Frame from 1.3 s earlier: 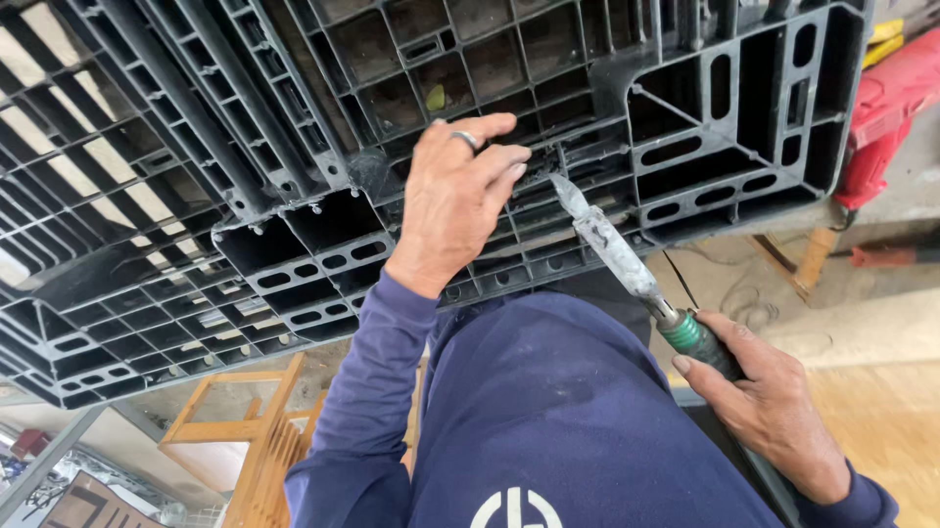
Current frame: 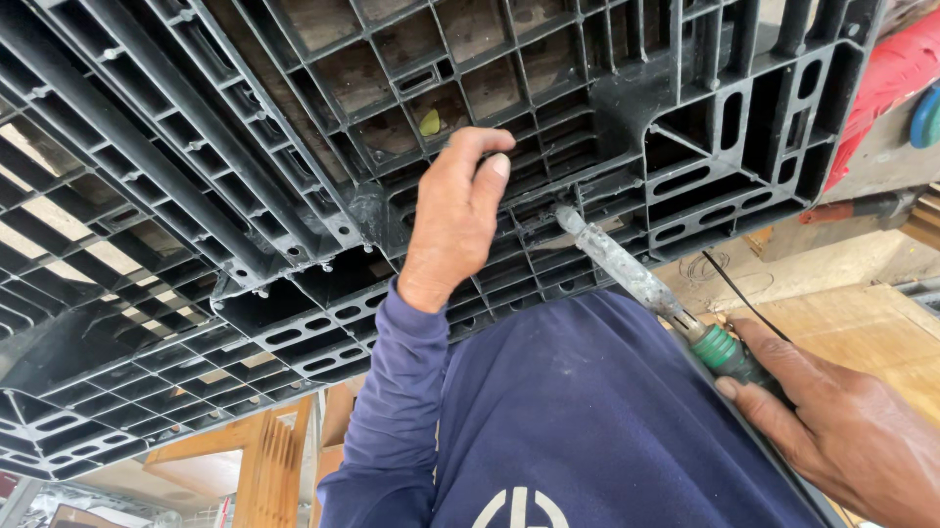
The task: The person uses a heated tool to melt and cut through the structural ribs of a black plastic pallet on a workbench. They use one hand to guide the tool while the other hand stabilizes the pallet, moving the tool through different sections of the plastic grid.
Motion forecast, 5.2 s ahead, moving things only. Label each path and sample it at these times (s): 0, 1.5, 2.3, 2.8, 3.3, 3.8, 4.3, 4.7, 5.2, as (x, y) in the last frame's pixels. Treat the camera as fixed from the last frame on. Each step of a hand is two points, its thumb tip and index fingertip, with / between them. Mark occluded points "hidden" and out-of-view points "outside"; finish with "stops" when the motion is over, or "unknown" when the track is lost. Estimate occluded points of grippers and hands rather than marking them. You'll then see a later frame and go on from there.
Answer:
soldering iron with green handle: (690, 326) (691, 314) (693, 323) (680, 334) (659, 337) (669, 328) (684, 328) (722, 281) outside
black plastic pallet: (331, 161) (331, 161) (331, 161) (331, 161) (331, 161) (331, 161) (331, 161) (331, 161) (191, 130)
left hand: (501, 161)/(505, 142) (497, 148)/(495, 138) (497, 142)/(494, 119) (499, 142)/(496, 119) (500, 140)/(499, 120) (442, 136)/(440, 106) (462, 134)/(461, 109) (562, 216)/(564, 194) (867, 249)/(871, 197)
right hand: (730, 387)/(742, 319) (729, 380)/(748, 303) (717, 386)/(739, 319) (708, 393)/(725, 319) (695, 399)/(698, 320) (692, 385)/(707, 315) (704, 381)/(725, 316) (720, 343)/(728, 295) (927, 249)/(907, 213)

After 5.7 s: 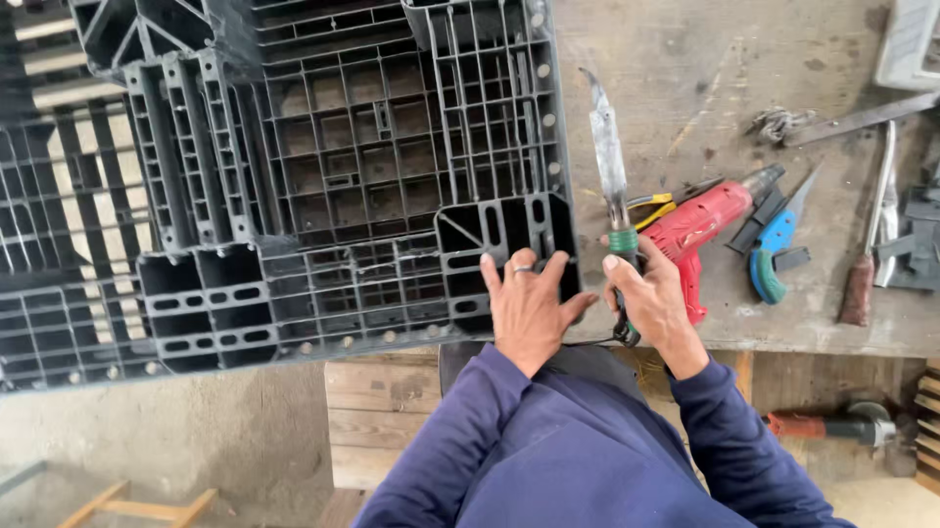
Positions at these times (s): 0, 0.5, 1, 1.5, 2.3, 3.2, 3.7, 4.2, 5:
soldering iron with green handle: (620, 220) (546, 284) (540, 310) (551, 265) (350, 237) (367, 185) (377, 184) (386, 176) (389, 165)
black plastic pallet: (250, 154) (243, 218) (285, 188) stops
left hand: (590, 294)/(562, 252) (470, 321)/(449, 294) (381, 149)/(350, 116) (361, 148)/(338, 125) (346, 261)/(341, 258) (336, 199)/(339, 213) (359, 197)/(354, 213) (370, 192)/(365, 208) (380, 184)/(368, 199)
right hand: (608, 258)/(605, 242) (549, 318)/(560, 288) (536, 336)/(568, 306) (560, 290)/(579, 249) (434, 236)/(437, 188) (483, 138)/(487, 129) (478, 136)/(479, 122) stops

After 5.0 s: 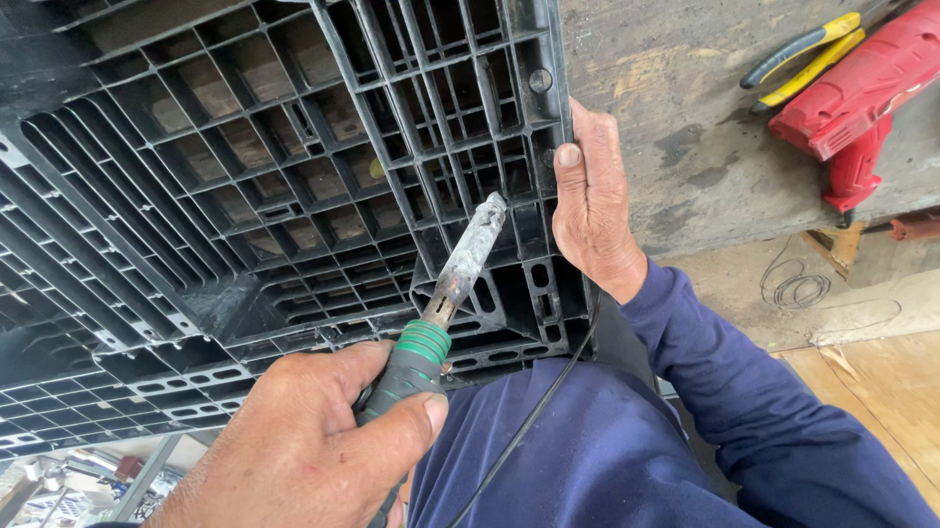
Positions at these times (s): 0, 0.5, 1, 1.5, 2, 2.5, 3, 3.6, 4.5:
soldering iron with green handle: (435, 320) (434, 321) (430, 321) (427, 314) (427, 316) (426, 307) (403, 324) (402, 327) (426, 344)
left hand: (443, 408)/(430, 422) (437, 412)/(414, 427) (425, 417)/(422, 415) (422, 410)/(417, 421) (425, 406)/(411, 424) (431, 389)/(403, 426) (392, 418)/(387, 422) (392, 431)/(375, 425) (435, 448)/(425, 356)
right hand: (565, 144)/(555, 95) (567, 144)/(558, 96) (564, 143)/(554, 94) (566, 144)/(553, 95) (565, 145)/(555, 96) (562, 142)/(553, 96) (561, 143)/(549, 97) (558, 146)/(547, 96) (623, 316)/(581, 257)

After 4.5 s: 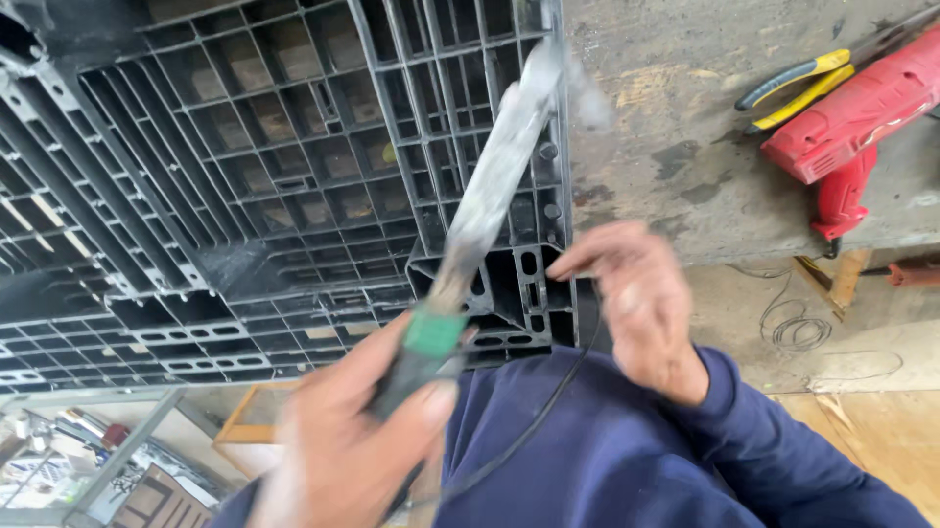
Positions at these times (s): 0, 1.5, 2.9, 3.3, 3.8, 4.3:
soldering iron with green handle: (445, 301) (608, 268) (657, 261) (639, 277) (599, 287) (598, 298)
left hand: (447, 393)/(441, 314) (543, 270)/(462, 237) (448, 284)/(438, 275) (453, 286)/(443, 278) (448, 285)/(439, 277) (450, 284)/(443, 285)
right hand: (626, 291)/(591, 241) (635, 323)/(622, 249) (684, 242)/(677, 292) (683, 257)/(660, 311) (642, 272)/(623, 325) (664, 363)/(608, 306)

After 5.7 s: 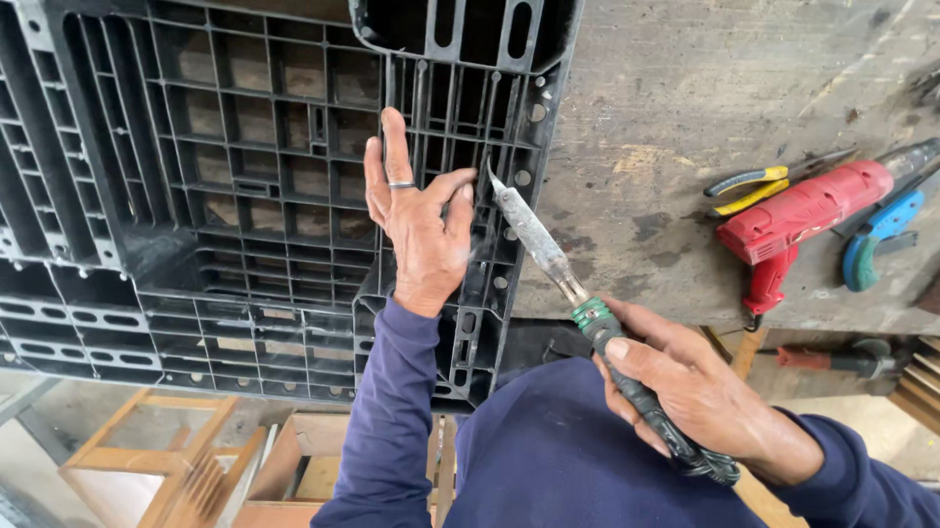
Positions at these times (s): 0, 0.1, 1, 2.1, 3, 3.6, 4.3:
soldering iron with green handle: (580, 299) (580, 295) (580, 256) (609, 252) (631, 277) (635, 308) (636, 301)
left hand: (468, 191)/(474, 177) (464, 191)/(474, 174) (459, 196)/(476, 174) (435, 196)/(385, 120) (426, 194)/(360, 126) (429, 195)/(363, 127) (408, 186)/(382, 167)
right hand: (613, 338)/(581, 312) (613, 331)/(584, 331) (637, 274)/(626, 343) (629, 310)/(623, 234) (666, 336)/(655, 255) (689, 330)/(654, 325) (655, 349)/(638, 311)

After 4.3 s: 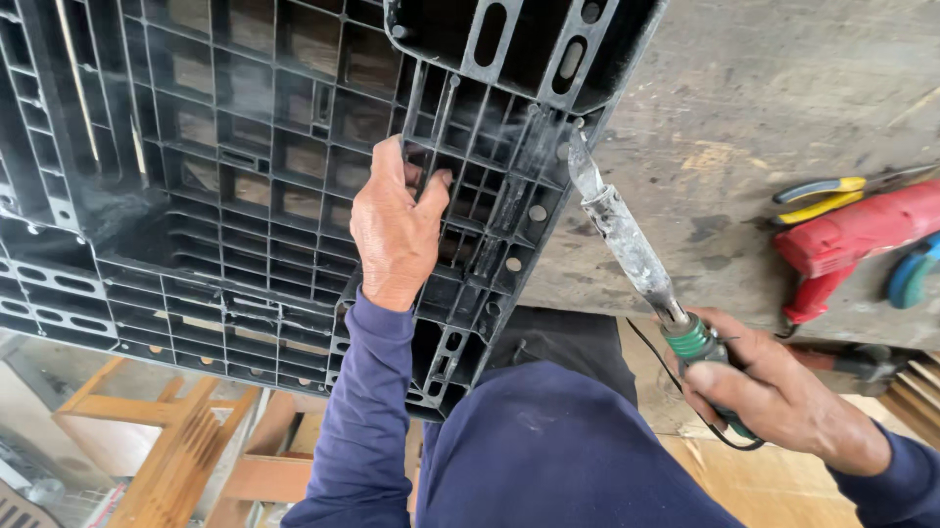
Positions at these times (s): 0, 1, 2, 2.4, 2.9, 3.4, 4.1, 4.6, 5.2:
soldering iron with green handle: (677, 323) (707, 403) (640, 400) (636, 401) (636, 406) (627, 412) (644, 388) (627, 386) (642, 388)
left hand: (443, 175)/(415, 150) (476, 218)/(442, 179) (507, 241)/(456, 168) (511, 265)/(511, 254) (515, 273)/(512, 261) (514, 273)/(509, 264) (493, 231)/(451, 173) stops
right hand: (693, 380)/(677, 333) (731, 446)/(736, 426) (669, 424)/(646, 420) (662, 419)/(643, 432) (665, 422)/(647, 445) (653, 423)/(633, 453) (661, 427)/(697, 429) (640, 431)/(673, 426) (658, 430)/(693, 433)

